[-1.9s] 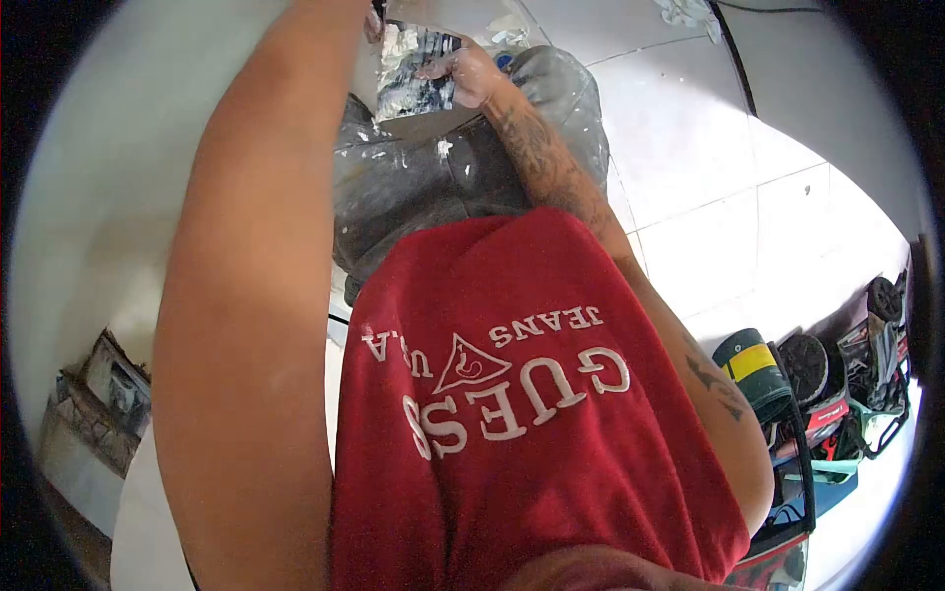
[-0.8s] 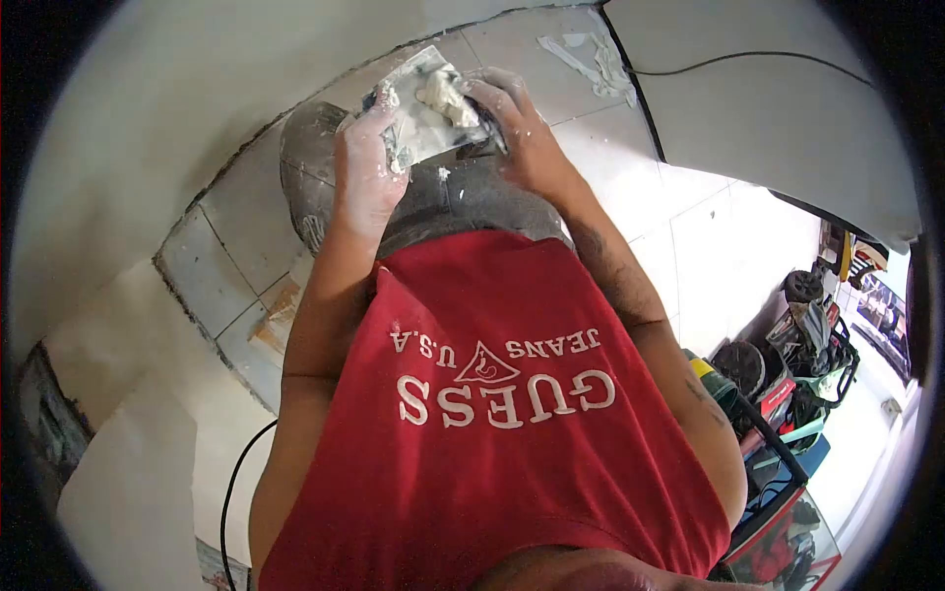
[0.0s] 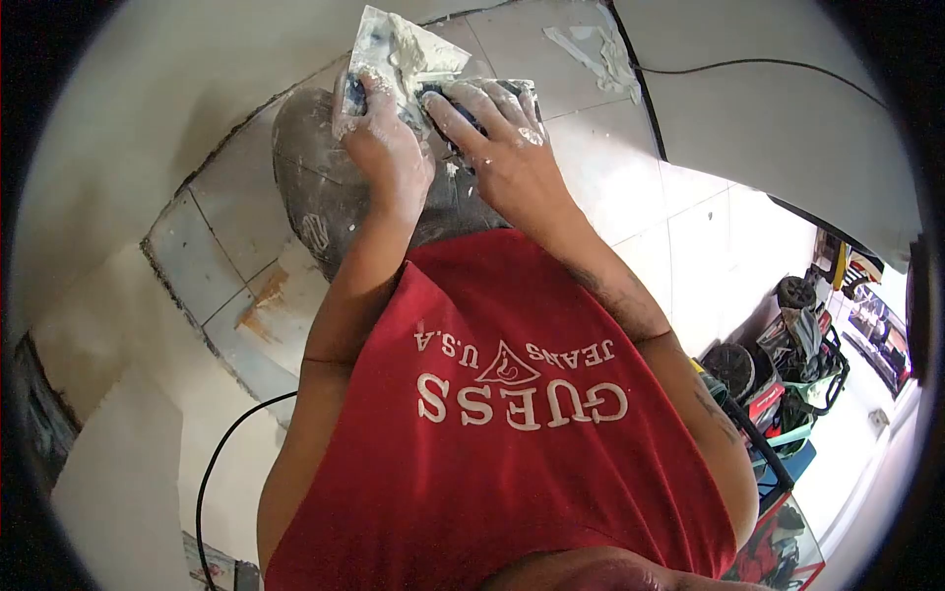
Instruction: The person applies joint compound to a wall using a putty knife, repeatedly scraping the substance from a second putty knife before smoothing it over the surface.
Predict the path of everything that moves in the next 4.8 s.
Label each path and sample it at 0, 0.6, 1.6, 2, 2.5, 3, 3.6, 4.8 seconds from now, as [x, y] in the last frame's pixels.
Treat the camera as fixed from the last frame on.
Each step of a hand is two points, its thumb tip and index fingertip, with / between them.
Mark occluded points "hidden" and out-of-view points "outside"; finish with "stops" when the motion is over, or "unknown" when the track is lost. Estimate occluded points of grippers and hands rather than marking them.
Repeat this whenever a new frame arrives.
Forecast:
dark metal putty blade: [481, 112] [543, 116] outside hidden hidden hidden hidden hidden
putty blade covered in white compound: [402, 66] [403, 78] [328, 137] [289, 186] [282, 192] [276, 204] [284, 198] [275, 227]
left hand: [371, 74]/[378, 62] [356, 78]/[370, 61] [290, 147]/[312, 125] [292, 212]/[276, 201] [258, 210]/[271, 194] [284, 218]/[275, 208] [289, 210]/[288, 197] [294, 238]/[278, 228]
right hand: [478, 142]/[437, 100] [575, 163]/[561, 74] unknown

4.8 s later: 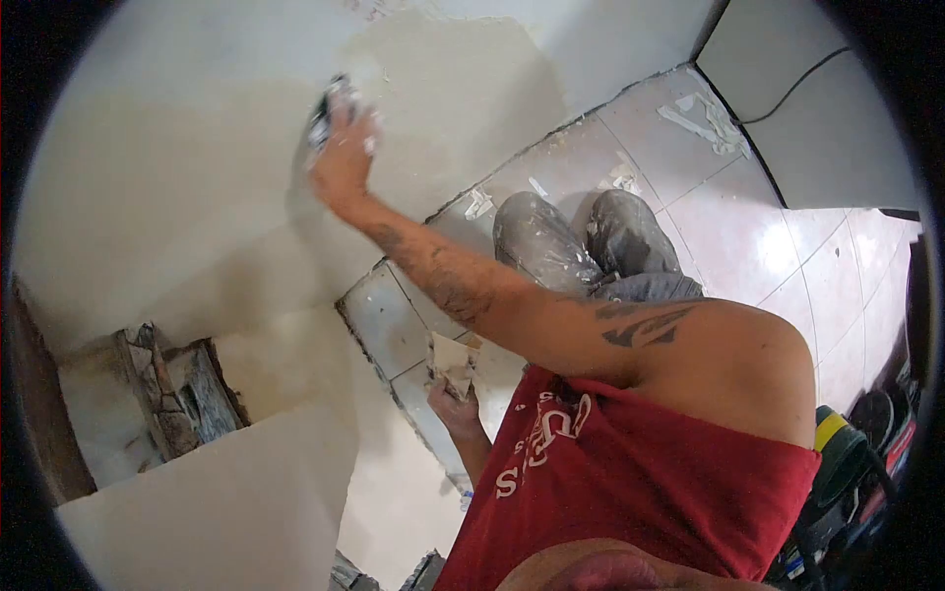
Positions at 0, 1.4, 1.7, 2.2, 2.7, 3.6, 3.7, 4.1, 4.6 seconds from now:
dark metal putty blade: [334, 114] [456, 180] [508, 196] [555, 170] [522, 233] [380, 21] [345, 46] [382, 68] [294, 151]
putty blade covered in white compound: [452, 362] [440, 276] [466, 222] [504, 193] [471, 197] [450, 324] [447, 332] [444, 314] [439, 336]
left hand: [464, 370]/[454, 362] [455, 292]/[437, 273] [448, 233]/[456, 218] [481, 198]/[482, 188] [448, 204]/[448, 194] [447, 338]/[440, 324] [442, 343]/[437, 330] [449, 328]/[439, 316] [449, 344]/[430, 333]
right hand: [325, 147]/[349, 96] [480, 200]/[450, 154] [529, 216]/[492, 185] [600, 185]/[550, 160] [581, 244]/[524, 241] [377, 59]/[381, 8] [339, 78]/[342, 28] [382, 95]/[389, 44] [293, 175]/[282, 134]

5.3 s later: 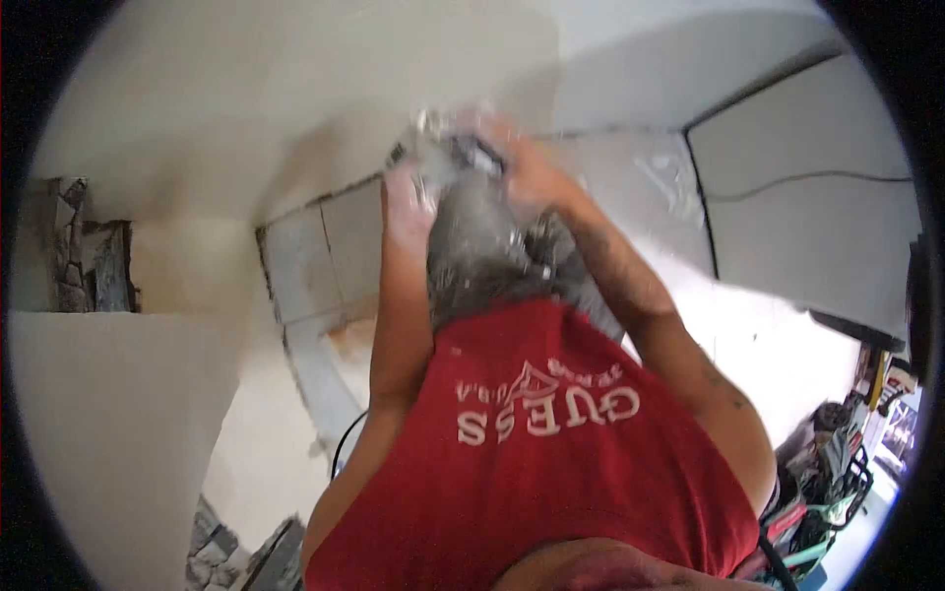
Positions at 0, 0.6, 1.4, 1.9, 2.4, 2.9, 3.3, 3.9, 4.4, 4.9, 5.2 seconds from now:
dark metal putty blade: [472, 149] outside [285, 58] [416, 142] [521, 22] [312, 43] [366, 137] [529, 24] [541, 134] outside outside
putty blade covered in white compound: [425, 152] [418, 137] [313, 256] [377, 161] [369, 144] [310, 294] [338, 211] [391, 166] [414, 134] [414, 163] [319, 229]
left hand: [418, 162]/[429, 149] [388, 141]/[402, 121] [303, 270]/[310, 257] [354, 160]/[367, 146] [343, 150]/[357, 134] [327, 304]/[313, 295] [346, 241]/[337, 229] [359, 178]/[376, 159] [379, 146]/[397, 127] [381, 172]/[395, 149] [303, 246]/[307, 225]
right hand: [484, 178]/[451, 130] [559, 22]/outside [285, 99]/[296, 46] [429, 169]/[400, 128] [490, 48]/[533, 16] [291, 69]/[319, 25] [389, 168]/[364, 119] [526, 57]/[528, 11] [567, 156]/[535, 111] outside outside

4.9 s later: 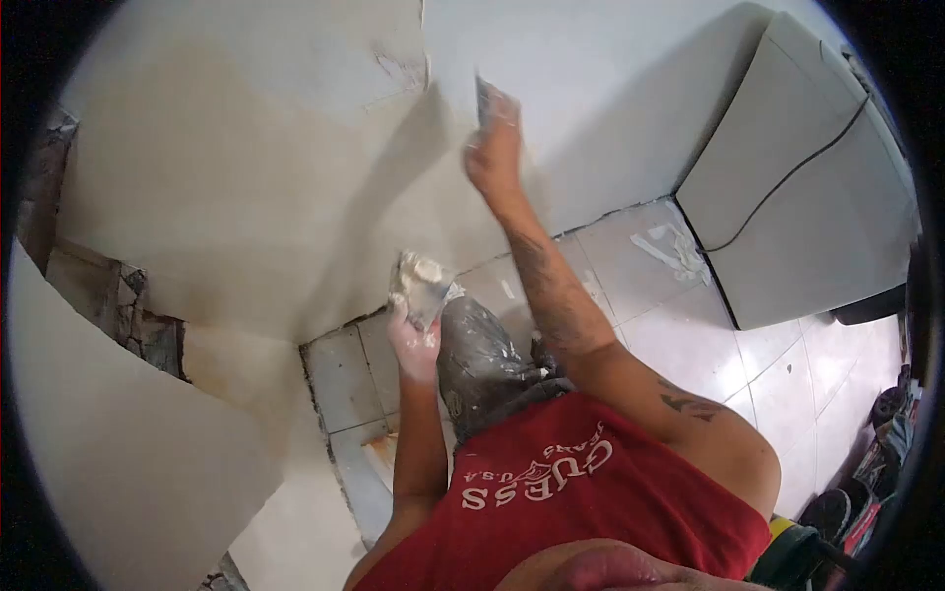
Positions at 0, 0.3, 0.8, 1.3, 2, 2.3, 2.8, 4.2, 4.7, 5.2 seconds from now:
dark metal putty blade: [493, 103] [392, 89] [549, 278] [755, 351] [674, 363] [581, 272] [510, 300] [369, 156] [359, 206] [308, 200]
putty blade covered in white compound: [422, 288] [357, 344] [370, 327] [401, 305] [444, 288] [494, 273] [486, 274] [247, 350] [243, 348] [242, 342]
left hand: [397, 298]/[407, 278] [344, 357]/[347, 340] [370, 349]/[352, 339] [395, 319]/[399, 303] [446, 308]/[433, 294] [470, 277]/[479, 264] [474, 268]/[484, 275] [216, 360]/[226, 338] [212, 353]/[225, 331] [211, 346]/[224, 324]
right hand: [483, 131]/[488, 83] [375, 128]/[396, 81] [559, 285]/[547, 260] [765, 367]/[768, 343] [680, 373]/[677, 370] [597, 295]/[572, 263] [541, 323]/[503, 300] [352, 180]/[378, 145] [346, 226]/[365, 190] [291, 222]/[306, 184]

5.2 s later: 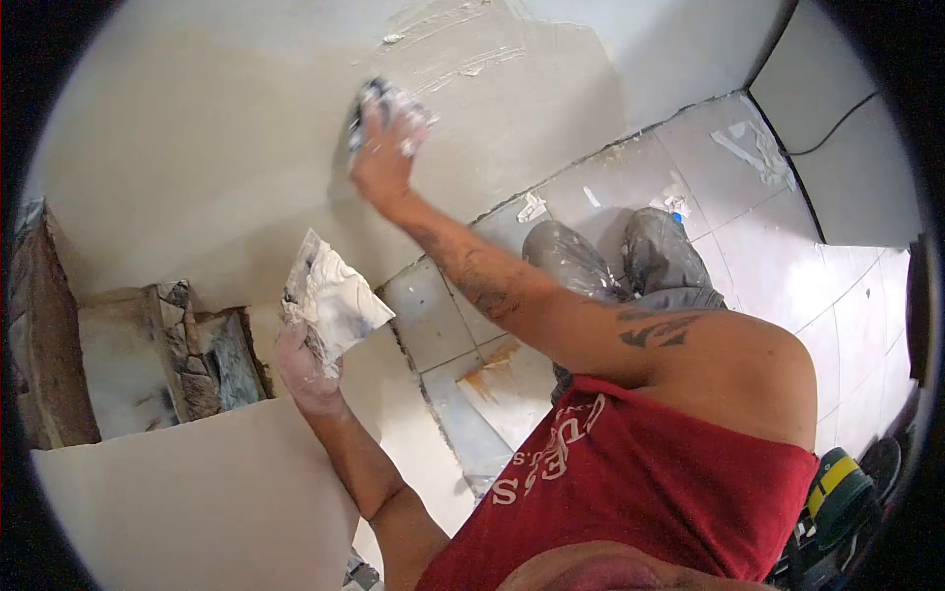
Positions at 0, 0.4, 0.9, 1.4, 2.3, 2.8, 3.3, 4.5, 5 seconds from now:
dark metal putty blade: [381, 114] [516, 99] [389, 130] [545, 82] [498, 229] [573, 213] [578, 85] [494, 232] [588, 120]
putty blade covered in white compound: [334, 298] [332, 301] [329, 302] [484, 356] [461, 294] [530, 238] [529, 283] [468, 292] [491, 218]
left hand: [294, 315]/[304, 282] [306, 317]/[305, 290] [302, 316]/[304, 290] [447, 366]/[470, 354] [460, 316]/[454, 291] [505, 253]/[513, 224] [522, 307]/[517, 281] [464, 307]/[467, 287] [456, 245]/[464, 209]
right hand: [363, 144]/[375, 96] [494, 124]/[524, 90] [373, 159]/[381, 115] [520, 111]/[547, 83] [521, 251]/[486, 207] [612, 221]/[562, 202] [557, 104]/[593, 84] [521, 254]/[480, 216] [590, 139]/[587, 101]

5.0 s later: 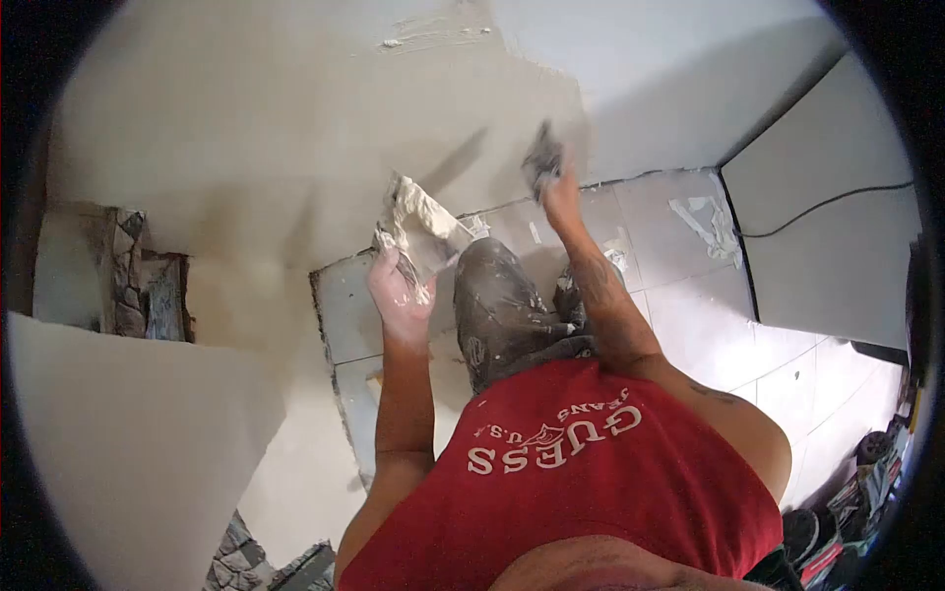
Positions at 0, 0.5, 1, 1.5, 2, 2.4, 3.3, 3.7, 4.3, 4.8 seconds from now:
dark metal putty blade: [543, 160] [496, 71] [312, 106] [443, 240] [566, 229] [569, 233] [501, 41] [323, 90] [465, 51] [254, 174]
putty blade covered in white compound: [422, 228] [399, 364] [371, 390] [397, 302] [471, 247] [514, 214] [407, 348] [391, 360] [396, 360] [385, 343]
left hand: [385, 244]/[401, 214] [372, 370]/[385, 351] [372, 401]/[367, 383] [406, 321]/[398, 298] [445, 260]/[453, 237] [502, 214]/[505, 202] [393, 359]/[396, 345] [389, 379]/[386, 365] [391, 375]/[390, 361] [382, 362]/[372, 345]
right hand: [540, 177]/[548, 142] [469, 81]/[517, 72] [289, 136]/[312, 83] [464, 253]/[437, 209] [591, 248]/[560, 223] [580, 258]/[542, 234] [471, 61]/[524, 37] [294, 114]/[325, 60] [428, 73]/[484, 43] [269, 205]/[256, 161]

